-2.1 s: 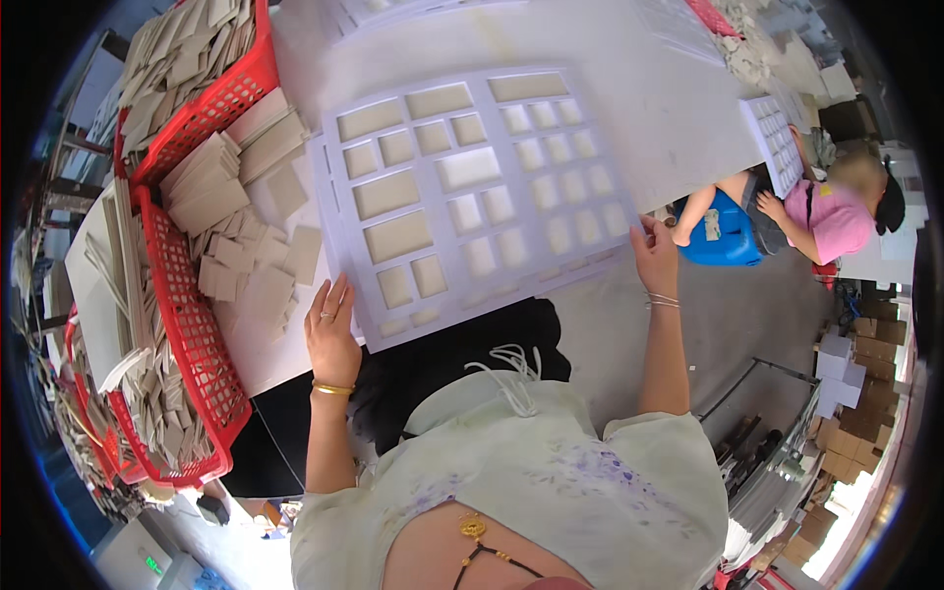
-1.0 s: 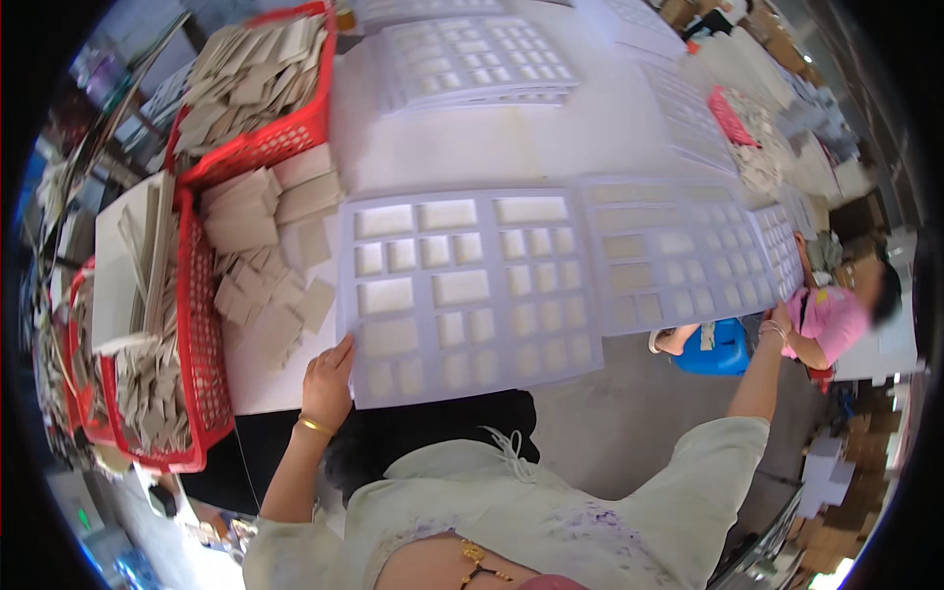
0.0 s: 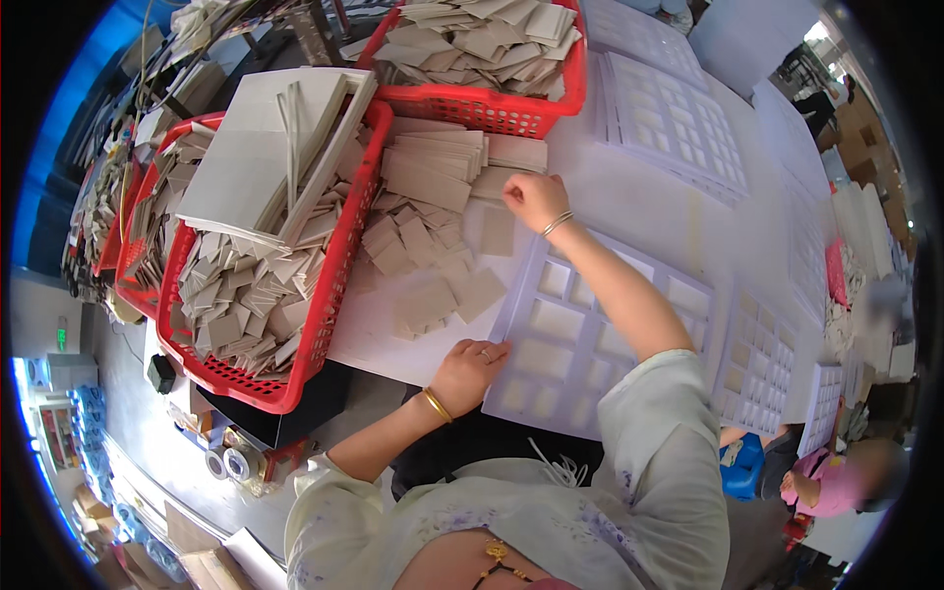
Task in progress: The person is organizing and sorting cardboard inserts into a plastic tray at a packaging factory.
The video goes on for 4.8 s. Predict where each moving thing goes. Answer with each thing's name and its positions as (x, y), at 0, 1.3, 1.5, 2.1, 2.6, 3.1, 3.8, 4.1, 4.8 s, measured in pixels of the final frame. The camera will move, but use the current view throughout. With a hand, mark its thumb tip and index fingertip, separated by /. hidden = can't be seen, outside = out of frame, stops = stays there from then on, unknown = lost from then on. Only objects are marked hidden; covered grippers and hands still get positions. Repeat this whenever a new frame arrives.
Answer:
long cardboard insert: (497, 184) (688, 298) (684, 297) (676, 291) (685, 299) stops
rectangular cardboard insert: hidden hidden hidden hidden hidden hidden (463, 51) (510, 113) (588, 280)
rectangular cardboard insert: hidden hidden hidden hidden hidden hidden (466, 47) (513, 107) (592, 285)
left hand: (482, 374)/(506, 353) (473, 365)/(497, 353) (469, 367)/(497, 351) (467, 366)/(496, 350) (477, 370)/(498, 356) (487, 377)/(507, 360) (494, 374)/(512, 359) (489, 347)/(506, 329) (550, 278)/(548, 274)
right hand: (506, 197)/(510, 194) (716, 303)/(715, 302) (711, 300)/(709, 300) (695, 309)/(694, 301) (699, 282)/(696, 275) (475, 56)/(485, 56) (486, 43)/(490, 42) (548, 111)/(548, 92) (631, 297)/(628, 269)

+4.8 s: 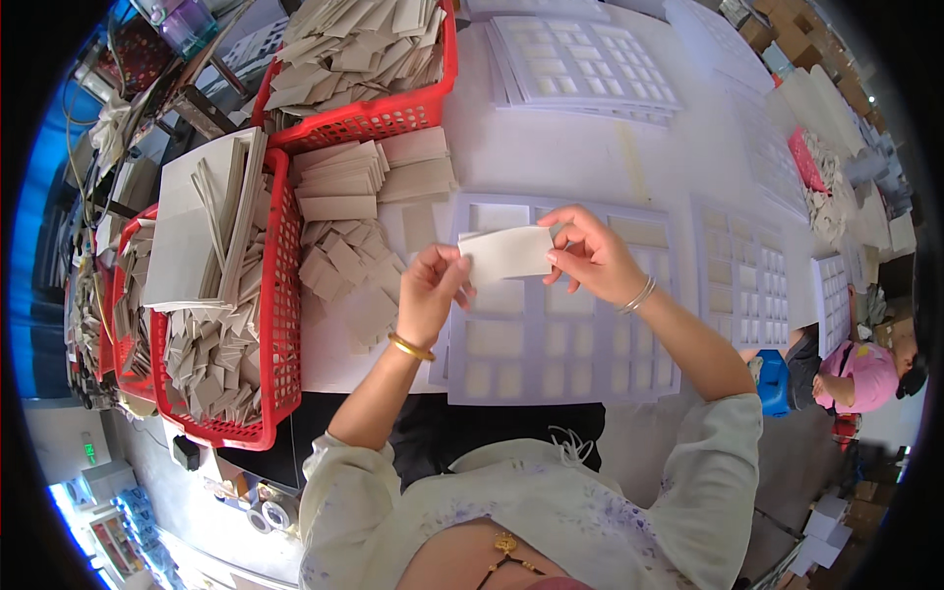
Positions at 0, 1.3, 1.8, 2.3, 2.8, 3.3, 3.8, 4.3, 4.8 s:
rectangular cardboard insert: (499, 251) (496, 223) stops
rectangular cardboard insert: (509, 254) (561, 226) (558, 227) (557, 222) hidden hidden hidden hidden (563, 225)
small cardboard square: hidden hidden hidden hidden hidden hidden (197, 385) (349, 327) (478, 258)
small cardboard square: hidden hidden hidden hidden hidden hidden (222, 359) (552, 217) (532, 250)
left hand: (465, 260)/(464, 257) (468, 228)/(473, 207) (455, 270)/(463, 259) (369, 354)/(373, 343) (220, 378)/(215, 369) (221, 387)/(202, 378) (207, 386)/(191, 376) (322, 338)/(301, 323) (461, 248)/(463, 237)
right hand: (552, 253)/(540, 225) (593, 230)/(585, 210) (586, 234)/(578, 211) (580, 233)/(574, 235) (546, 206)/(535, 202) (258, 361)/(253, 359) (249, 349)/(244, 339) (559, 211)/(558, 187) (543, 245)/(539, 235)

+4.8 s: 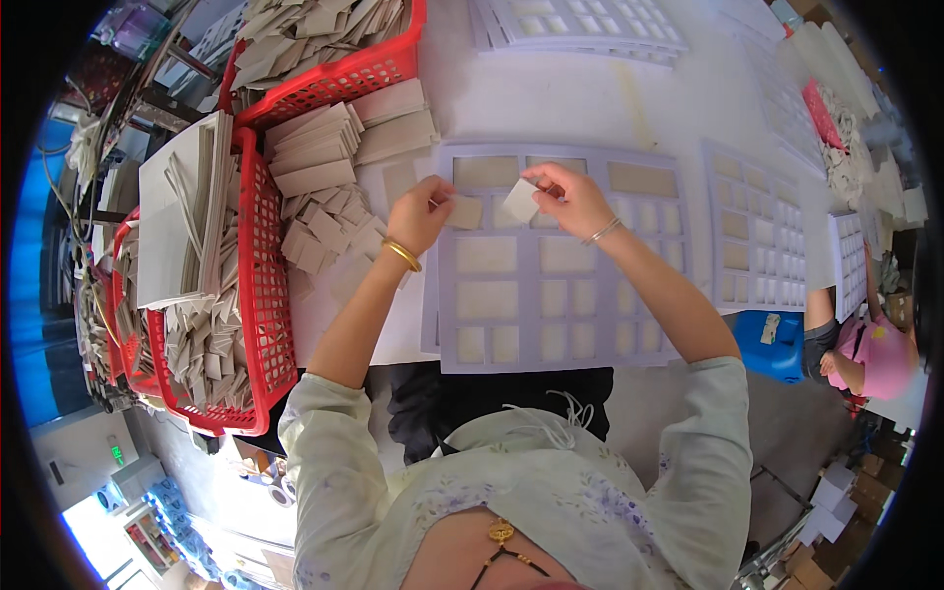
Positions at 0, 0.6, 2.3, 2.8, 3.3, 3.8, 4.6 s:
small cardboard square: hidden hidden hidden (173, 341) (144, 317) (250, 285) (539, 211)
small cardboard square: hidden hidden hidden (208, 341) (201, 318) (308, 265) (586, 207)
left hand: (448, 202)/(449, 191) (466, 190)/(475, 189) (212, 324)/(205, 315) (177, 326)/(167, 317) (147, 325)/(129, 323) (239, 299)/(220, 277) (532, 197)/(532, 194)
right hand: (535, 195)/(531, 183) (517, 199)/(511, 192) (225, 320)/(228, 319) (215, 328)/(219, 318) (206, 307)/(209, 298) (327, 249)/(323, 241) (603, 200)/(600, 195)

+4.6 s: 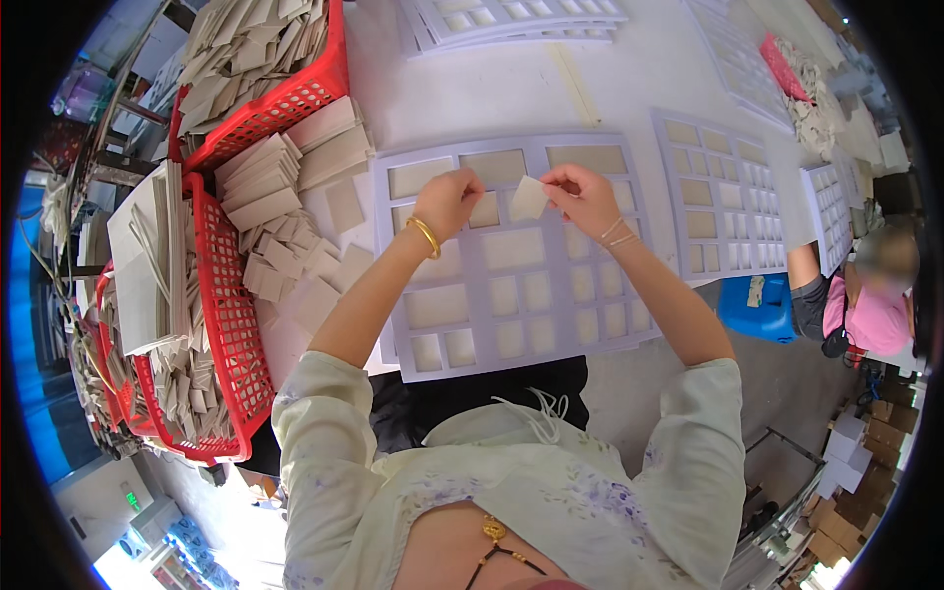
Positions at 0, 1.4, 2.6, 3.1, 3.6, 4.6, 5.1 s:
medium cardboard rectangle: (314, 304) (325, 300) (441, 305) stops
medium cardboard rectangle: (352, 267) (352, 276) (434, 260) (428, 262) stops
left hand: (476, 196)/(476, 193) (325, 315)/(302, 299) (419, 313)/(421, 299) (414, 338)/(418, 327) (372, 337)/(374, 328) (333, 274)/(320, 267) (310, 289)/(303, 283)
right hand: (547, 188)/(544, 184) (379, 259)/(364, 243) (469, 235)/(464, 233) (464, 238)/(459, 235) (478, 237)/(477, 240) (347, 244)/(344, 228) (346, 245)/(350, 234)

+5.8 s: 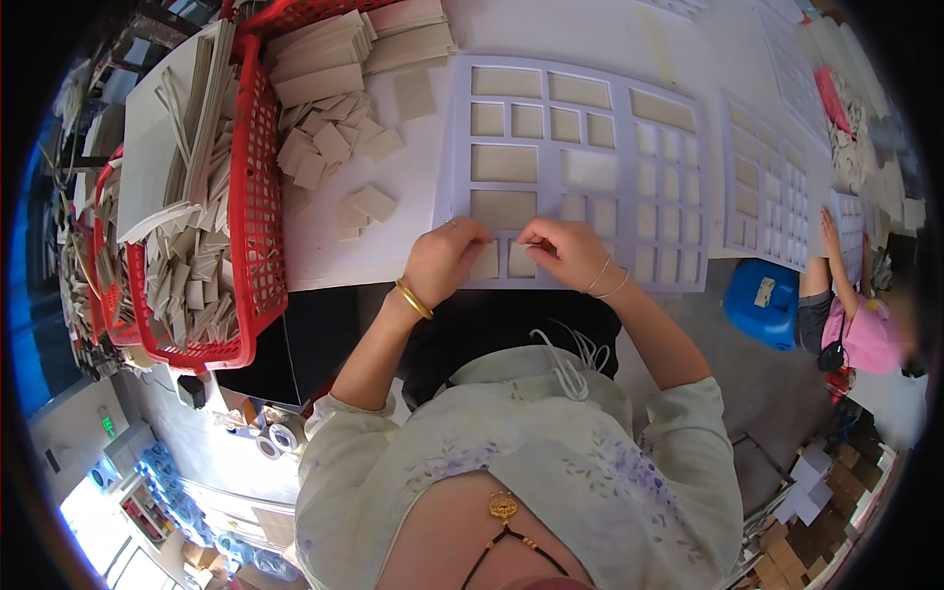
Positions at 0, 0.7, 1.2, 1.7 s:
white plastic compartment tray: (581, 174) (581, 174) (584, 175) (606, 178)
left hand: (478, 245)/(483, 237) (473, 289)/(484, 275) (475, 283)/(467, 241) (462, 283)/(456, 251)
right hand: (531, 249)/(527, 238) (540, 262)/(535, 253) (697, 279)/(701, 274) (733, 283)/(734, 273)

